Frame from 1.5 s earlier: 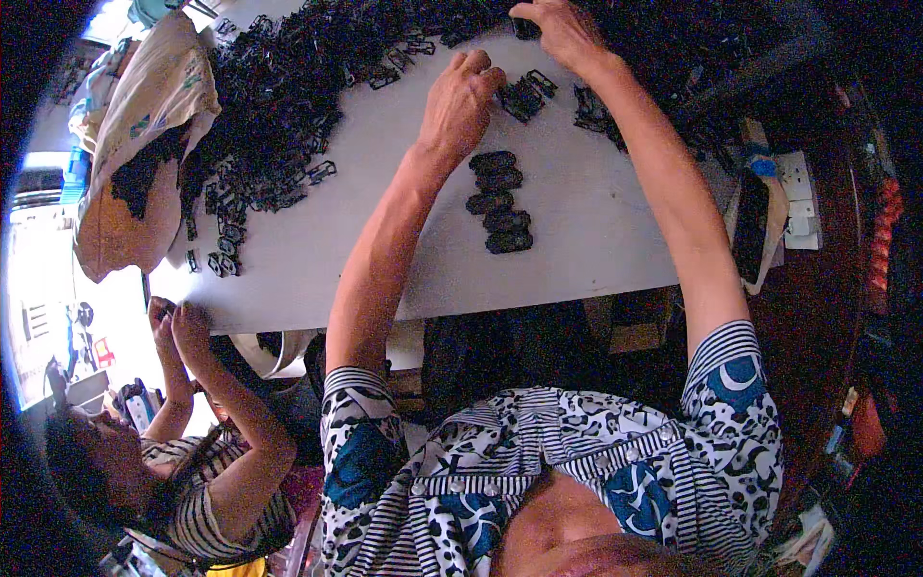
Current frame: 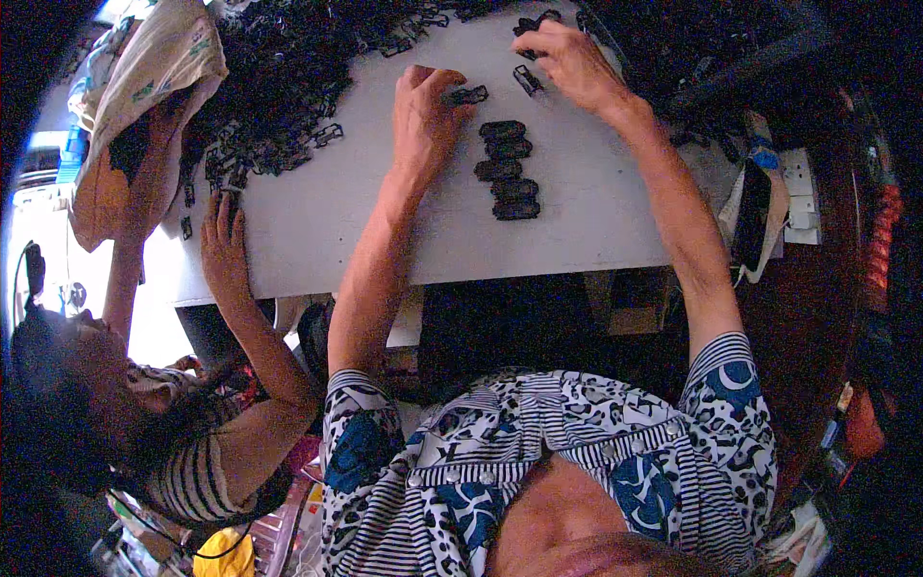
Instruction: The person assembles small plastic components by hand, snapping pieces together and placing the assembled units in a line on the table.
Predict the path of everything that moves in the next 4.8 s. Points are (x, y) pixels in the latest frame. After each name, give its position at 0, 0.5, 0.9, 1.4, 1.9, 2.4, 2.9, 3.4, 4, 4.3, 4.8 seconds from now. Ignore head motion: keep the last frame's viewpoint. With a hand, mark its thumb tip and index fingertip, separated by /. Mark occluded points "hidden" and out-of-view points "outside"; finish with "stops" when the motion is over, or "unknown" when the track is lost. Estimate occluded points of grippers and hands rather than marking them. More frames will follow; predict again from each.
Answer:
black plastic buckle frame: (467, 95) (472, 99) (488, 100) (481, 100) (477, 102) (478, 101) (475, 102) (468, 102) (485, 121) stops
black plastic buckle insert: hidden hidden (537, 29) (562, 66) (568, 128) (504, 91) (487, 101) (474, 102) (487, 121) stops
black plastic clip piece: (531, 40) (528, 52) (528, 52) (528, 52) (528, 52) hidden hidden hidden (518, 84) (502, 65) (538, 60)
left hand: (465, 110)/(458, 83) (465, 112)/(460, 89) (478, 111)/(476, 90) (477, 109)/(475, 90) (469, 112)/(464, 92) (477, 111)/(472, 90) (482, 114)/(478, 89) (477, 115)/(471, 88) (457, 112)/(459, 94) (474, 91)/(474, 64) (479, 79)/(475, 48)
right hand: (539, 55)/(516, 42) (532, 91)/(529, 77) (546, 32)/(546, 18) (562, 93)/(582, 78) (584, 123)/(569, 114) (512, 101)/(507, 76) (505, 103)/(504, 89) (490, 105)/(489, 91) (527, 92)/(519, 72) (502, 75)/(491, 57) (537, 18)/(541, 13)

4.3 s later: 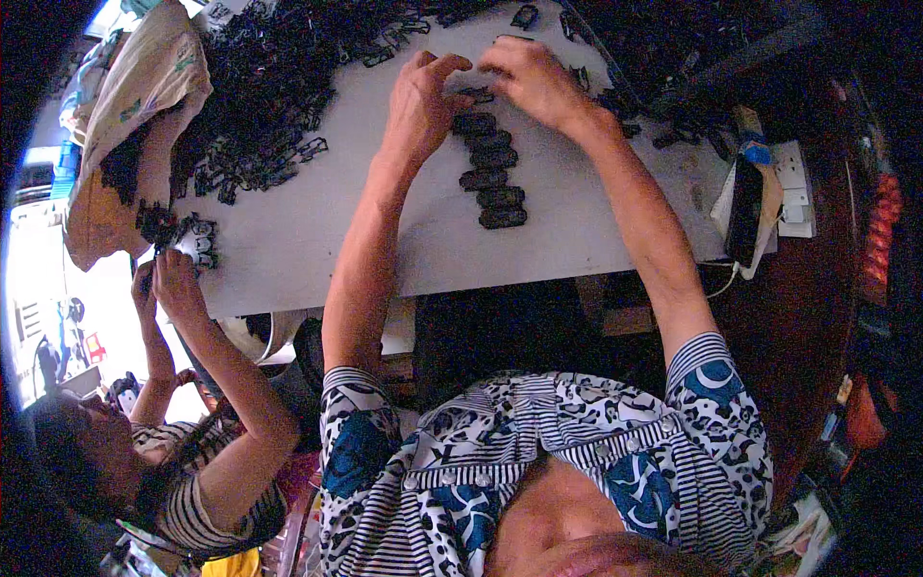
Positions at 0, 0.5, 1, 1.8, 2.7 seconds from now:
black plastic buckle frame: (475, 95) (475, 95) (475, 95) (480, 90) (483, 111)
black plastic clip piece: (519, 41) (518, 34) (468, 63) (496, 88) (486, 111)
black plastic clip piece: (493, 69) (529, 64) hidden hidden (513, 55)
left hand: (467, 96)/(465, 69) (471, 84)/(466, 53) (471, 60)/(471, 71) (476, 106)/(476, 79) (480, 67)/(481, 50)
right hand: (494, 80)/(482, 62) (527, 21)/(532, 17) (477, 78)/(464, 54) (500, 97)/(491, 75) (518, 65)/(523, 48)

